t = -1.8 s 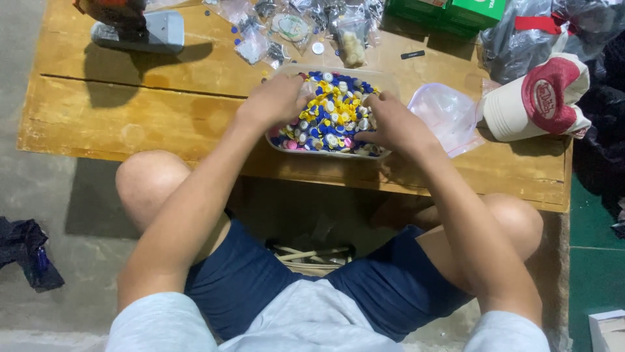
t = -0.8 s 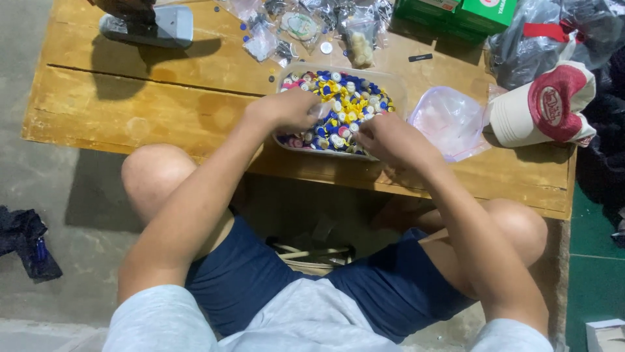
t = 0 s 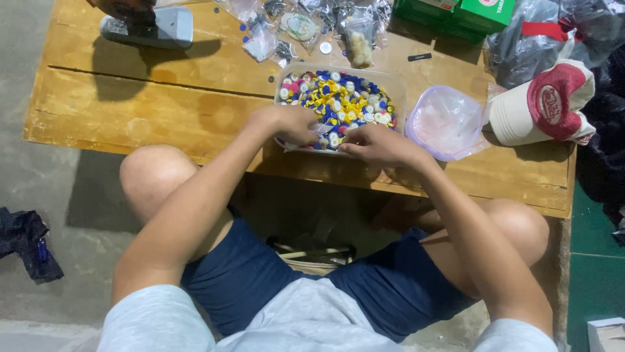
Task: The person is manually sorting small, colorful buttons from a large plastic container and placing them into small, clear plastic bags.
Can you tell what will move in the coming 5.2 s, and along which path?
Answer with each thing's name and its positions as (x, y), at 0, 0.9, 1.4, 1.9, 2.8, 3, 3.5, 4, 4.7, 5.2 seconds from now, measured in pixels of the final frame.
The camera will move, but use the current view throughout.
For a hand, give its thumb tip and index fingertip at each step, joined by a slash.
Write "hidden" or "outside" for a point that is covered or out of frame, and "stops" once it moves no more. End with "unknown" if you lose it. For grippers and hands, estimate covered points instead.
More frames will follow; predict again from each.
small clear zip bag with pale buttons: (320, 128) (330, 111) (337, 112) (338, 128) (343, 131) (341, 116) (340, 106) (315, 91) (306, 94) (312, 107)
left hand: (316, 142)/(311, 140) (329, 129)/(331, 120) (344, 133)/(339, 114) (337, 136)/(344, 120) (332, 139)/(339, 127) (335, 125)/(343, 114) (340, 120)/(342, 104) (313, 112)/(313, 101) (294, 116)/(293, 110) (296, 130)/(296, 108)
right hand: (342, 148)/(343, 151) (372, 147)/(368, 145) (359, 127)/(351, 123) (357, 148)/(355, 145) (344, 142)/(346, 133) (346, 128)/(344, 124) (349, 116)/(348, 112) (374, 106)/(371, 103) (372, 147)/(374, 146) (372, 142)/(375, 139)

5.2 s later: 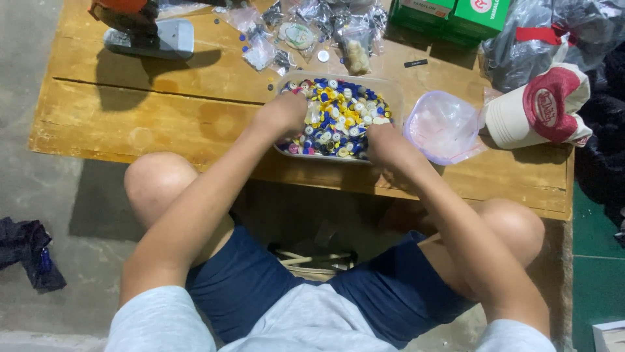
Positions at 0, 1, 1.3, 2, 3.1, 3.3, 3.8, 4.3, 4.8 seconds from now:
small clear zip bag with pale buttons: (311, 113) (305, 95) (306, 96) (310, 96) (312, 104) (312, 96) (324, 107) (313, 93) (319, 86)
left hand: (295, 137)/(295, 115) (307, 112)/(306, 112) (313, 110)/(311, 107) (300, 105)/(306, 89) (295, 118)/(296, 117) (303, 110)/(304, 97) (324, 123)/(317, 104) (302, 108)/(300, 100) (310, 99)/(314, 90)
right hand: (370, 147)/(373, 144) (356, 133)/(350, 130) (353, 130)/(341, 128) (351, 123)/(349, 117) (364, 123)/(358, 116) (355, 124)/(351, 115) (339, 128)/(335, 115) (363, 113)/(354, 105) (354, 119)/(349, 109)

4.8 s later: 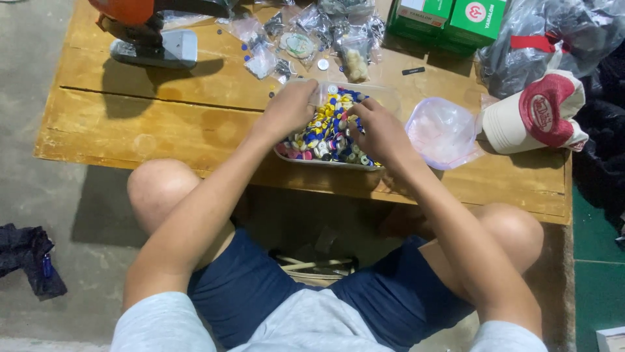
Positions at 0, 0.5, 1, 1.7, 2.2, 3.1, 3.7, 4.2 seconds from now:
small clear zip bag with pale buttons: (318, 94) (313, 106) (319, 103) (308, 83) (323, 71) (352, 101) (346, 103) (341, 106)
left hand: (310, 106)/(314, 97) (306, 120)/(304, 115) (316, 114)/(321, 110) (296, 97)/(309, 92) (333, 66)/(330, 61) (277, 107)/(280, 99) (286, 107)/(294, 99) (279, 106)/(283, 107)
right hand: (353, 126)/(348, 116) (326, 160)/(321, 148) (344, 139)/(342, 136) (348, 129)/(347, 125) (332, 115)/(334, 113) (360, 102)/(363, 96) (353, 104)/(354, 105) (346, 108)/(348, 110)

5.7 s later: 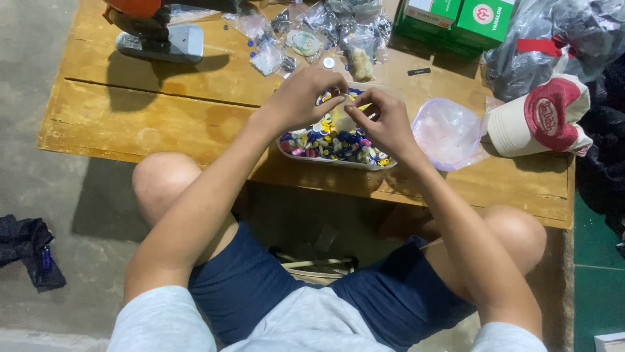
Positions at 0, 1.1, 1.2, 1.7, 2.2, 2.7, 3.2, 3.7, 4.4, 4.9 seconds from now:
small clear zip bag with pale buttons: (341, 108) (340, 56) stops
small clear zip bag for yellow buttons: hidden hidden hidden hidden (394, 86) (367, 81) (352, 82) (346, 94) (362, 108) (345, 117)
small empty clear zip bag: hidden hidden hidden hidden (399, 85) (379, 79) (421, 108) (414, 93) stops
larger clear plastic packet of bags: (450, 135) (450, 135) (450, 135) (476, 137) (464, 142) stops
left hand: (345, 101)/(343, 96) (339, 77)/(324, 85) (338, 79)/(322, 89) (339, 118)/(329, 116) (356, 103)/(355, 94) (346, 82)/(349, 85) (349, 75)/(348, 71) (362, 91)/(360, 79) (355, 95)/(362, 92) (356, 97)/(357, 120)
right hand: (346, 106)/(352, 110) (394, 76)/(388, 81) (398, 75)/(393, 85) (445, 112)/(447, 110) (419, 75)/(423, 68) (395, 72)/(403, 75) (389, 108)/(425, 97) (364, 98)/(365, 101) (375, 86)/(371, 84) (360, 107)/(358, 99)

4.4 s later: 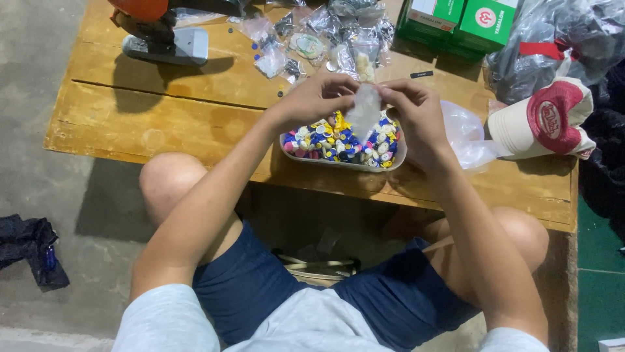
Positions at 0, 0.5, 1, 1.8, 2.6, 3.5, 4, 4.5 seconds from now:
small clear zip bag for yellow buttons: (364, 110) (348, 119) (355, 106) (321, 101) (321, 109) (339, 105) (339, 106) (319, 77)
left hand: (358, 97)/(364, 94) (358, 100)/(360, 122) (358, 94)/(369, 96) (333, 117)/(326, 97) (326, 123)/(324, 102) (351, 121)/(346, 103) (356, 120)/(352, 101) (324, 55)/(324, 56)
right hand: (378, 88)/(373, 86) (363, 109)/(361, 101) (360, 112)/(358, 105) (343, 120)/(336, 101) (333, 115)/(331, 114) (353, 117)/(348, 98) (358, 110)/(352, 94) (343, 130)/(336, 115)

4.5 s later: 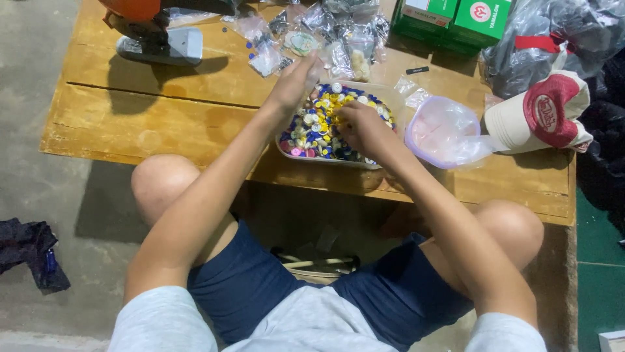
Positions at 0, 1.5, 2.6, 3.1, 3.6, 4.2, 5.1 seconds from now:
small clear zip bag for yellow buttons: (313, 74) (333, 99) (335, 97) (334, 77) (314, 67) (315, 78) (331, 101)
left hand: (318, 52)/(319, 53) (349, 114)/(347, 83) (352, 109)/(347, 87) (328, 54)/(343, 64) (333, 62)/(326, 63) (338, 90)/(316, 71) (342, 112)/(332, 102)
right hand: (339, 128)/(332, 113) (352, 89)/(353, 81) (350, 96)/(346, 87) (357, 93)/(357, 96) (328, 128)/(325, 114) (331, 127)/(332, 130) (351, 97)/(350, 86)

